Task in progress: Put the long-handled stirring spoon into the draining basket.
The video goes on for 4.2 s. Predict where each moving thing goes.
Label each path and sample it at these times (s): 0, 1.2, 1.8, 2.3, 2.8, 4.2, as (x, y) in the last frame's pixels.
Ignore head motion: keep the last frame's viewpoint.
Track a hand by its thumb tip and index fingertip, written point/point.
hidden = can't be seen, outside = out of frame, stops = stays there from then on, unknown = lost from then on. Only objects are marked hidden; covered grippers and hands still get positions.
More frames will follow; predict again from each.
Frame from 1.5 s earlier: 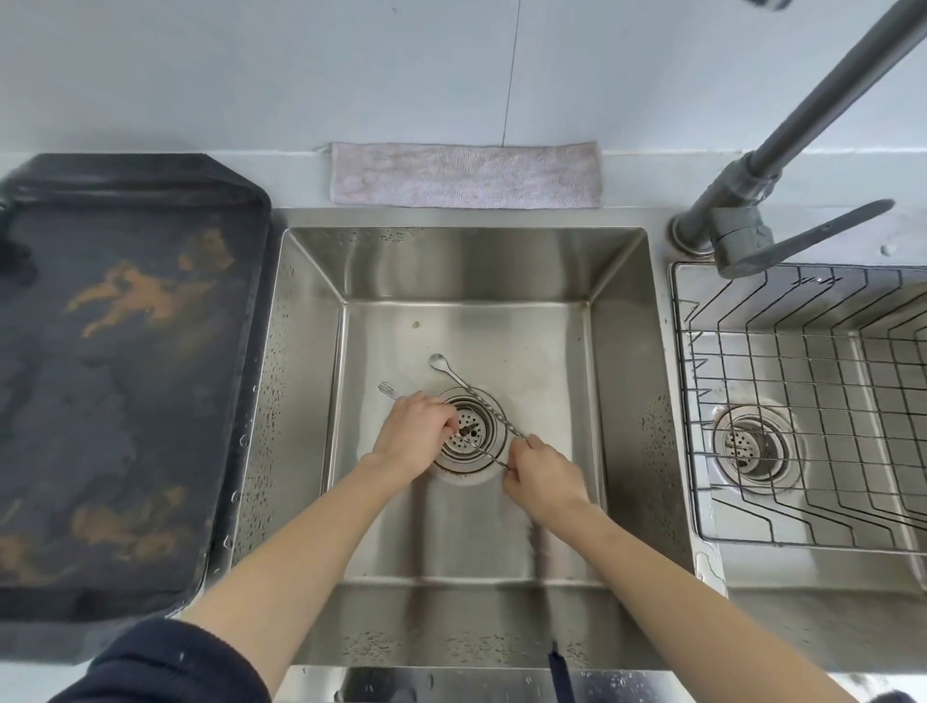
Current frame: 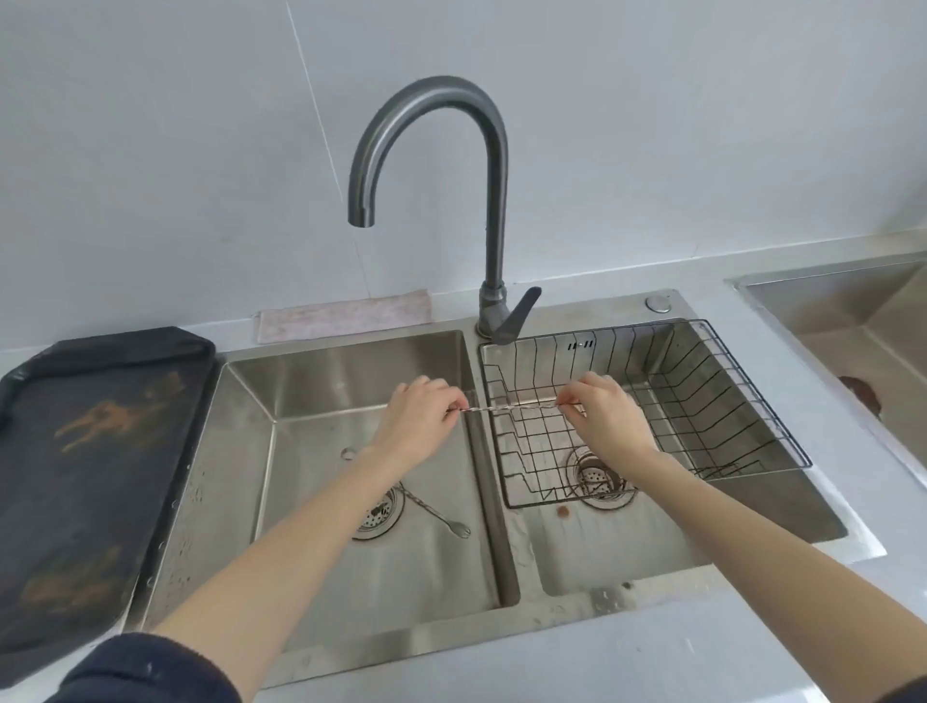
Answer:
long twisted metal stirring spoon: (510, 406) (582, 398) (578, 403) (587, 404) stops
left hand: (465, 400)/(471, 396) (568, 424)/(561, 397) (561, 428)/(554, 399) (549, 404)/(545, 371) (461, 417)/(459, 378) (383, 477)/(388, 470)
right hand: (568, 396)/(564, 396) (629, 387)/(627, 391) (627, 396)/(617, 394) (599, 396)/(589, 371) (516, 402)/(503, 375) (434, 494)/(438, 492)

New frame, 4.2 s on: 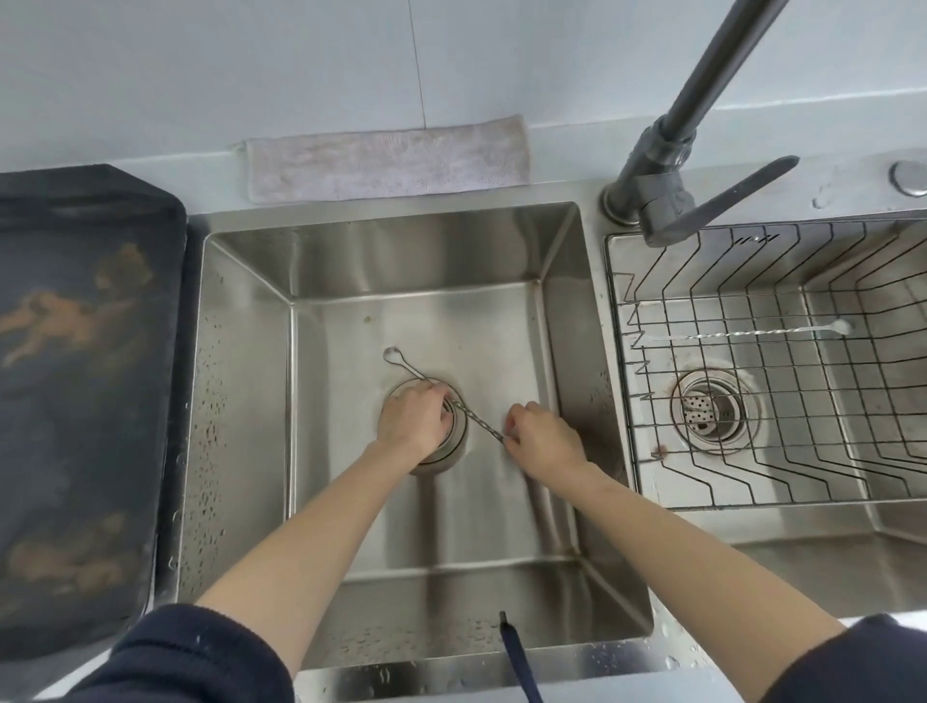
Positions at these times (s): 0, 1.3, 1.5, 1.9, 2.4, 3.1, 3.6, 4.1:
long twisted metal stirring spoon: (463, 409) (445, 397) (441, 391) (449, 364) (539, 382) (773, 373) (763, 380) (744, 383)
left hand: (444, 404)/(448, 389) (428, 381)/(432, 371) (422, 418)/(424, 404) (437, 414)/(435, 407) (496, 448)/(521, 432) (744, 390)/(766, 371) (757, 379)/(766, 363) (702, 436)/(729, 416)
right hand: (511, 432)/(512, 423) (501, 423)/(490, 410) (501, 415)/(489, 400) (531, 403)/(517, 385) (661, 419)/(641, 406) (904, 391)/(877, 378) (867, 379)/(850, 377) (829, 378)/(816, 376)

